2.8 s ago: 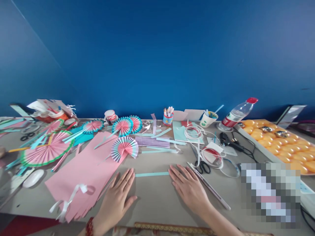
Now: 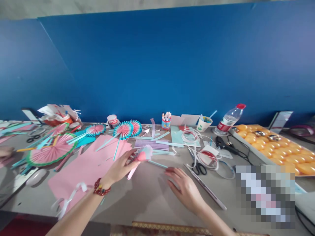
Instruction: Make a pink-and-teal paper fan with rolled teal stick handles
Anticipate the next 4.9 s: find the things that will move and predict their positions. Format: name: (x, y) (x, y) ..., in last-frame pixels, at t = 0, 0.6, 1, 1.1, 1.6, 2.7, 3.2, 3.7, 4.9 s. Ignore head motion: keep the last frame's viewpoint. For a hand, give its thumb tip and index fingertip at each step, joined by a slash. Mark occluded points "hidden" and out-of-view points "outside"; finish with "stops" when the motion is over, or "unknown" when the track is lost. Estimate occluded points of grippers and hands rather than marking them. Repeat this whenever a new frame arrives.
teal paper stick: (158, 165) (162, 165) (162, 164) (157, 168) (162, 174) (158, 175) (159, 173) (158, 172) hidden
pink, teal and lilac pleated fan: (143, 155) (140, 168) (132, 169) stops
thin white tape roll: (208, 160) (208, 160) (208, 160) (208, 160) (208, 160) (208, 160) (219, 149) (217, 142) (262, 130)
left hand: (137, 161)/(138, 151) (140, 171)/(142, 162) (154, 175)/(156, 172) (158, 173)/(160, 171) (166, 171)/(166, 175) (161, 169)/(161, 173) (162, 168)/(161, 173) (163, 169)/(162, 173) (184, 147)/(185, 138)
right hand: (171, 180)/(165, 175) (172, 171)/(168, 169) (170, 174)/(171, 177) (169, 179)/(169, 182) (178, 173)/(179, 177) (209, 166)/(207, 166) (224, 141)/(223, 147) (220, 136)/(221, 141) (265, 135)/(265, 133)

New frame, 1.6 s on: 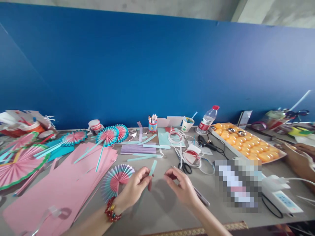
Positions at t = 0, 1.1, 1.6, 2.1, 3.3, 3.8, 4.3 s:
teal paper stick: (147, 182) (142, 184) (143, 181) (143, 181) hidden (136, 163) (135, 167)
thin white tape roll: (191, 159) (191, 159) (200, 148) (198, 141) (231, 128) (152, 166) (151, 168)
left hand: (153, 176)/(153, 180) (147, 174)/(148, 179) (149, 174)/(148, 179) (149, 174)/(149, 179) (170, 149)/(170, 140) (147, 168)/(146, 168) (144, 172)/(143, 170)
right hand: (165, 177)/(166, 180) (193, 164)/(191, 165) (204, 140)/(203, 146) (200, 136)/(201, 140) (234, 133)/(234, 131) (158, 173)/(157, 173) (154, 177)/(152, 176)

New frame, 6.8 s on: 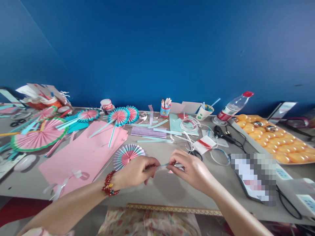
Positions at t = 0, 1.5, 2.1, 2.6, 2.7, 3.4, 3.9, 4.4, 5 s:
teal paper stick: (154, 168) (153, 169) (150, 169) hidden hidden hidden (128, 167) (144, 163) (161, 158)
teal paper stick: (150, 141) (150, 141) (150, 141) (150, 141) (150, 141) (150, 141) (150, 141) (150, 141) (162, 138)
thin white tape roll: (178, 167) (175, 167) (175, 169) (173, 166) (174, 166) (174, 156) (187, 154) stops
left hand: (156, 168)/(158, 175) (156, 171)/(154, 177) (155, 171)/(152, 177) (163, 167)/(162, 171) (161, 167)/(162, 170) (161, 162)/(161, 167) (148, 141)/(148, 146) (167, 156)/(165, 155) (155, 139)/(156, 140)
right hand: (169, 165)/(173, 168) (168, 165)/(168, 164) (168, 166)/(168, 168) (168, 165)/(165, 156) (170, 165)/(166, 156) (173, 166)/(166, 164) (185, 165)/(180, 159) (188, 160)/(188, 152) (188, 159)/(184, 154)

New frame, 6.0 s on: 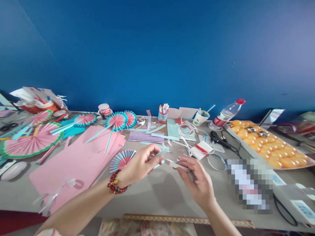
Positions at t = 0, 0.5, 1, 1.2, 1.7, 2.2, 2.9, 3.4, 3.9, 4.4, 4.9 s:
teal paper stick: (156, 157) (158, 167) (155, 170) (152, 169) (155, 169) (154, 168) (154, 168) (154, 170) (154, 168) stops
thin white tape roll: (178, 167) (178, 170) (176, 170) (177, 169) (176, 173) (174, 171) stops
left hand: (162, 156)/(159, 158) (165, 166)/(161, 169) (159, 169)/(155, 172) (153, 158)/(155, 168) (158, 166)/(157, 174) (156, 169)/(161, 172) (155, 169)/(161, 174) (157, 174)/(159, 180) (159, 171)/(157, 179) (156, 170)/(154, 179) (162, 168)/(161, 175)
right hand: (180, 169)/(180, 159) (173, 171)/(173, 165) (170, 169)/(169, 170) (172, 169)/(172, 172) (167, 172)/(169, 174) (164, 171)/(166, 172) (167, 169)/(169, 171) (166, 169)/(169, 171) (167, 169)/(169, 170) (168, 168)/(167, 170) (170, 168)/(168, 170)

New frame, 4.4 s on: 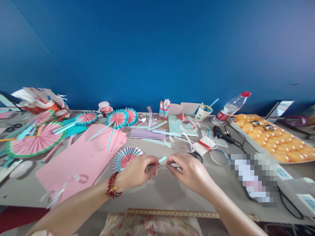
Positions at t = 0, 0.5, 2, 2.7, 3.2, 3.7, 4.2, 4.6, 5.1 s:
teal paper stick: (154, 165) (156, 165) hidden (136, 178) (142, 165) (147, 170) (149, 173) (150, 173) (152, 178)
thin white tape roll: (176, 167) (177, 168) (186, 161) (206, 154) stops
left hand: (158, 167)/(157, 175) (164, 164)/(163, 171) (158, 154)/(155, 160) (155, 155)/(158, 152) (154, 154)/(157, 153) (161, 163)/(160, 159) (162, 166)/(164, 164) (158, 158)/(163, 163) (161, 160)/(165, 165)
right hand: (170, 164)/(169, 166) (172, 164)/(170, 166) (185, 164)/(188, 149) (183, 161)/(178, 157) (168, 160)/(165, 162) (167, 158)/(161, 160) (164, 157)/(163, 155) (165, 157)/(167, 157) (164, 156)/(165, 155)

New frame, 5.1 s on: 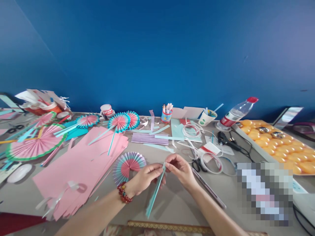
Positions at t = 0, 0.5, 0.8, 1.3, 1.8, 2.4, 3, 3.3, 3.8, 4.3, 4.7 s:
left hand: (164, 168)/(168, 173) (163, 169)/(167, 175) (162, 168)/(167, 176) (163, 169)/(167, 176) (166, 176)/(169, 181) (165, 172)/(167, 180) (165, 176)/(166, 185) (165, 178)/(170, 188) (164, 171)/(170, 180) (164, 171)/(168, 179) (165, 171)/(168, 178)
right hand: (167, 164)/(168, 162) (165, 166)/(167, 164) (165, 168)/(168, 165) (165, 167)/(167, 164) (170, 163)/(172, 160) (170, 161)/(170, 159) (172, 168)/(167, 164) (171, 170)/(172, 169) (171, 166)/(172, 167) stops

